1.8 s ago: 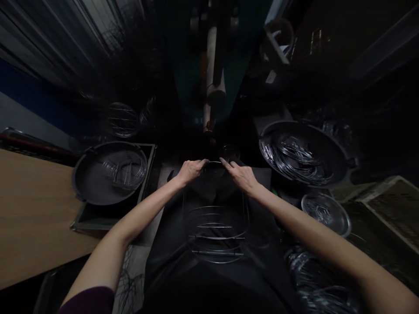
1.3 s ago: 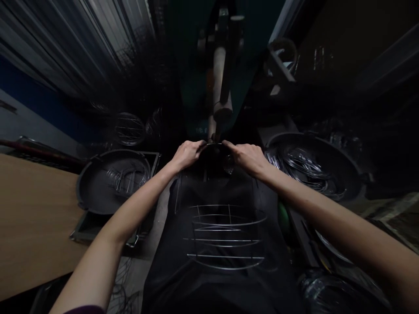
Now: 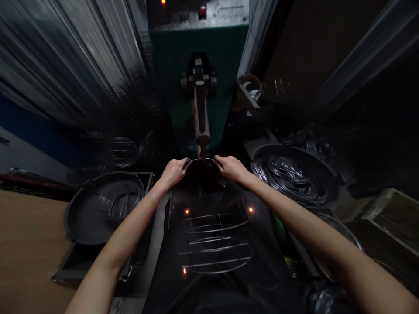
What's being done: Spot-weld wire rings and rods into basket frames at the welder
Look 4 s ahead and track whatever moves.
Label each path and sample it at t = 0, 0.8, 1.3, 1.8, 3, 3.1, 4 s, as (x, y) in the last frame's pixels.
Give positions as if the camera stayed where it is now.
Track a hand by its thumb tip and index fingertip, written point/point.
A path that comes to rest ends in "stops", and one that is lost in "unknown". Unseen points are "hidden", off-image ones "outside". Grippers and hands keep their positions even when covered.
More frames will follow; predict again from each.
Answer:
round wire basket frame: (211, 235) (205, 230) (197, 206) (194, 198) (189, 179) (190, 177) (181, 175)
short wire piece: hidden hidden hidden hidden (217, 167) (216, 165) (205, 162)
left hand: (192, 162)/(192, 165) (159, 202)/(166, 202) (168, 202)/(171, 207) (171, 200)/(171, 204) (168, 177)/(172, 179) (167, 176)/(172, 179) (163, 175)/(167, 177)
right hand: (214, 162)/(216, 163) (228, 181)/(227, 185) (257, 194)/(249, 190) unknown

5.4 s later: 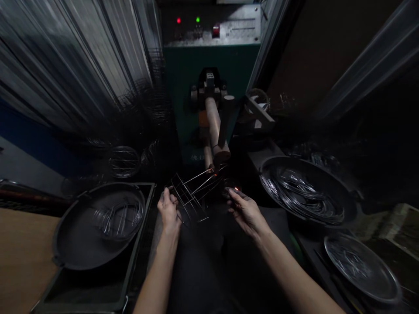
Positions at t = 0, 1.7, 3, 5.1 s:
round wire basket frame: (190, 196) (208, 205) (191, 196) hidden
short wire piece: hidden (365, 265) (218, 180) hidden
left hand: (167, 186)/(171, 187) (189, 200)/(190, 204) (174, 190)/(177, 197) unknown
right hand: (226, 189)/(227, 188) (360, 265)/(365, 273) (220, 181)/(222, 183) unknown

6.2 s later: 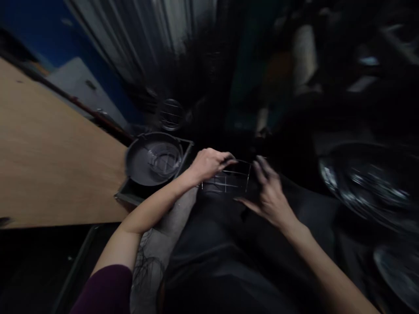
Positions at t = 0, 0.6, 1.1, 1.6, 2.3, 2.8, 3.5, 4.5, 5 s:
round wire basket frame: (224, 178) (285, 197) (304, 195) (318, 206) (350, 213) (300, 195) (295, 160) (274, 147) (272, 151)
curved wire rod: hidden hidden hidden (406, 199) outside (313, 154) (294, 134) (285, 140) hidden
left hand: (234, 159)/(231, 158) (264, 193)/(267, 178) (280, 171)/(282, 153) (387, 221)/(397, 208) outside (289, 195)/(287, 163) (273, 163)/(271, 131) (268, 145)/(265, 109) (257, 159)/(248, 120)
right hand: (242, 194)/(258, 162) (393, 187)/(392, 177) outside/(406, 188) outside/(398, 197) outside/(402, 161) (297, 167)/(294, 164) (293, 124)/(291, 124) (284, 112)/(289, 117) (364, 132)/(359, 138)

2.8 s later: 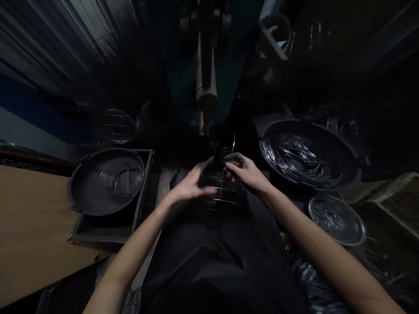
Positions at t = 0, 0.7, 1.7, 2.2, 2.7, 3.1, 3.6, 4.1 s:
round wire basket frame: (221, 192) (214, 158) (204, 146) (203, 151) (199, 150) (199, 150) (199, 150) (209, 152)
curved wire rod: (232, 147) (215, 132) (211, 138) hidden hidden hidden hidden hidden
curved wire rod: hidden hidden hidden hidden hidden (339, 128) (260, 125) (242, 108)
left hand: (222, 190)/(218, 159) (207, 163)/(192, 135) (199, 146)/(183, 113) (193, 162)/(173, 127) (194, 177)/(188, 166) (251, 180)/(255, 168) (277, 128)/(279, 137) (195, 151)/(187, 119)
right hand: (223, 161)/(224, 158) (211, 124)/(212, 123) (202, 112)/(210, 116) (264, 119)/(264, 124) (290, 154)/(291, 151) (335, 130)/(322, 140) (259, 163)/(254, 172) (234, 117)/(230, 120)

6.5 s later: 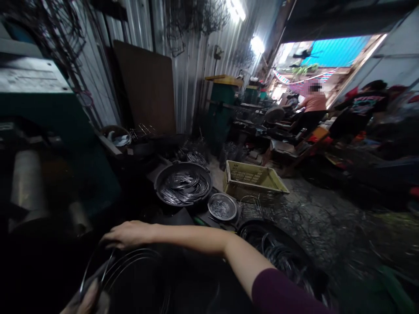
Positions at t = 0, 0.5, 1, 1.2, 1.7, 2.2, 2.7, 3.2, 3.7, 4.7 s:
round wire basket frame: (131, 279) (135, 287) (139, 296) (141, 300) (145, 303) (119, 273) (100, 257) (100, 252) (105, 250) (97, 258)
curved wire rod: hidden hidden hidden (114, 256) (112, 266) (87, 232) (78, 238) (86, 232) (92, 226) (87, 242)

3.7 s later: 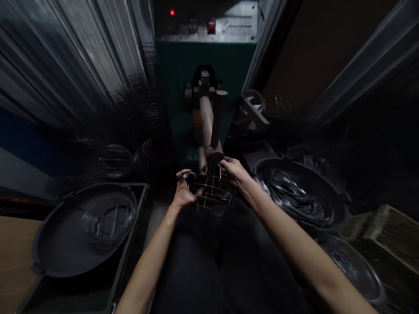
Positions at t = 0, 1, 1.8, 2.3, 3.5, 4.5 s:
round wire basket frame: (213, 190) (205, 190) (229, 214) outside outside (226, 283)
curved wire rod: (220, 170) (211, 178) hidden hidden hidden hidden
left hand: (201, 187)/(191, 173) (195, 184)/(188, 174) (221, 206)/(219, 217) (212, 213)/(211, 222) (203, 207)/(210, 200) (199, 180)/(201, 180)
right hand: (214, 156)/(219, 160) (206, 155)/(210, 156) (256, 210)/(248, 195) (255, 233)/(252, 234) (232, 207)/(217, 195) (222, 182)/(218, 176)

